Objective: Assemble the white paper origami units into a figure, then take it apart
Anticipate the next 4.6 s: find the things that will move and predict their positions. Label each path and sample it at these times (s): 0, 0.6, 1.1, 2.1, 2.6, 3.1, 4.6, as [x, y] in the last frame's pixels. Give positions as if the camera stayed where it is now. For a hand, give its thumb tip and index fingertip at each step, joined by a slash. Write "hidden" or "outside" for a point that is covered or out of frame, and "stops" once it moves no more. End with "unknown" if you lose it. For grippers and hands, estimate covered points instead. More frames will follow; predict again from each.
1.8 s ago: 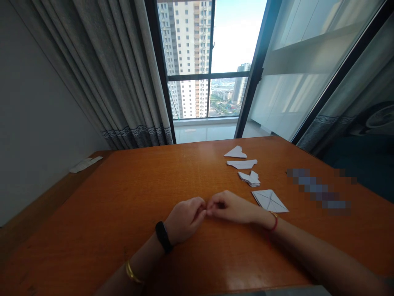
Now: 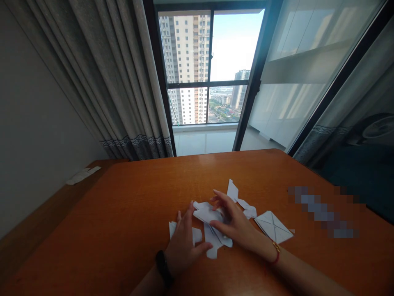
square white origami pieces: [273, 226] [273, 226] [273, 226] [202, 221] [207, 222] [202, 222] [201, 220]
left hand: [208, 242]/[192, 204] [209, 251]/[199, 209] [213, 265]/[204, 212] [201, 226]/[194, 205] [197, 227]/[194, 203] [191, 222]/[190, 201] [201, 259]/[191, 202]
right hand: [214, 222]/[214, 192] [236, 203]/[237, 189] [244, 221]/[236, 198] [214, 215]/[213, 205] [223, 219]/[216, 205] [224, 213]/[217, 209] [206, 235]/[204, 201]

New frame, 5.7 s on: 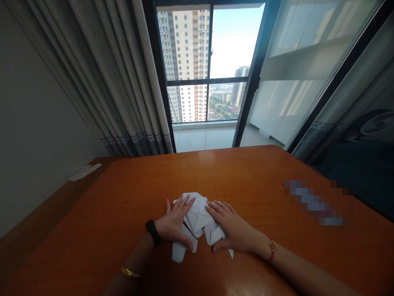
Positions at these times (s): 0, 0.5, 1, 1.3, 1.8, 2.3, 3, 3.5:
pile of white origami pieces: [199, 220] [199, 220] [200, 215] [197, 215] [204, 212] [203, 212] stops
left hand: [194, 248]/[195, 199] [191, 251]/[191, 198] [204, 240]/[191, 198] [195, 242]/[191, 194] [210, 242]/[200, 197] [206, 232]/[198, 197] [205, 249]/[187, 193] [202, 233]/[201, 201]
right hand: [217, 258]/[205, 209] [219, 251]/[210, 200] [208, 242]/[202, 202] [208, 230]/[201, 202] [209, 218]/[212, 184] [214, 213]/[207, 206] [205, 243]/[199, 225] [207, 238]/[202, 201]

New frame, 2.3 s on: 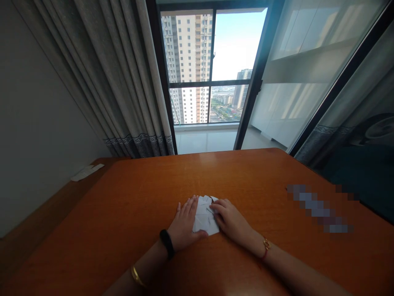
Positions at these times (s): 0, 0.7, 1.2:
left hand: [207, 236]/[199, 200] [206, 254]/[188, 196] [203, 237]/[202, 204]
right hand: [216, 217]/[209, 209] [206, 248]/[200, 229] [208, 242]/[204, 204]

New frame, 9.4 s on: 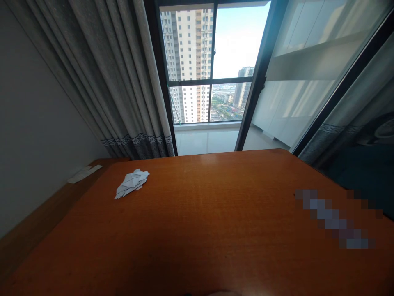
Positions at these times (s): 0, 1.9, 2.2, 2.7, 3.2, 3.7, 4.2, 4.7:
pile of white origami pieces: [132, 183] [163, 202] [201, 233] [200, 215] [194, 224] stops
square white origami pieces: hidden hidden [203, 229] [201, 209] [183, 196] [187, 204] [197, 209] [176, 201]

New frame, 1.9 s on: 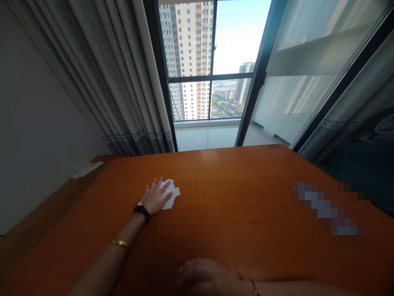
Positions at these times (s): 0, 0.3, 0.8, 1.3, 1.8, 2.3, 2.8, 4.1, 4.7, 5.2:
pile of white origami pieces: [164, 195] [199, 221] [198, 205] [187, 205] stops
square white origami pieces: hidden [201, 218] [200, 200] [183, 187] [186, 194] [196, 199] [176, 192] [202, 207] [236, 167] [238, 166]
left hand: [171, 193]/[170, 181] [198, 207]/[198, 189] [192, 213]/[191, 193] [178, 195]/[182, 186] [184, 198]/[176, 184] [191, 200]/[191, 193] [176, 195]/[174, 189] [198, 209]/[199, 201] [196, 207]/[192, 198] [191, 204]/[189, 199]

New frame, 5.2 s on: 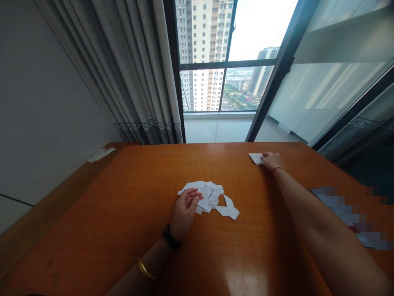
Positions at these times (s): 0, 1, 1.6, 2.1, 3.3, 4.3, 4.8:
bird-shaped white origami pieces: hidden [216, 184] [204, 192] [212, 202] [204, 198] [212, 202] [210, 201]
square white origami pieces: [251, 162] [263, 161] stops
left hand: [200, 196]/[198, 191] [208, 202]/[206, 187] [198, 194]/[200, 191] [206, 199]/[212, 199] [204, 198]/[207, 194] [210, 203]/[213, 198] [208, 203]/[203, 185]

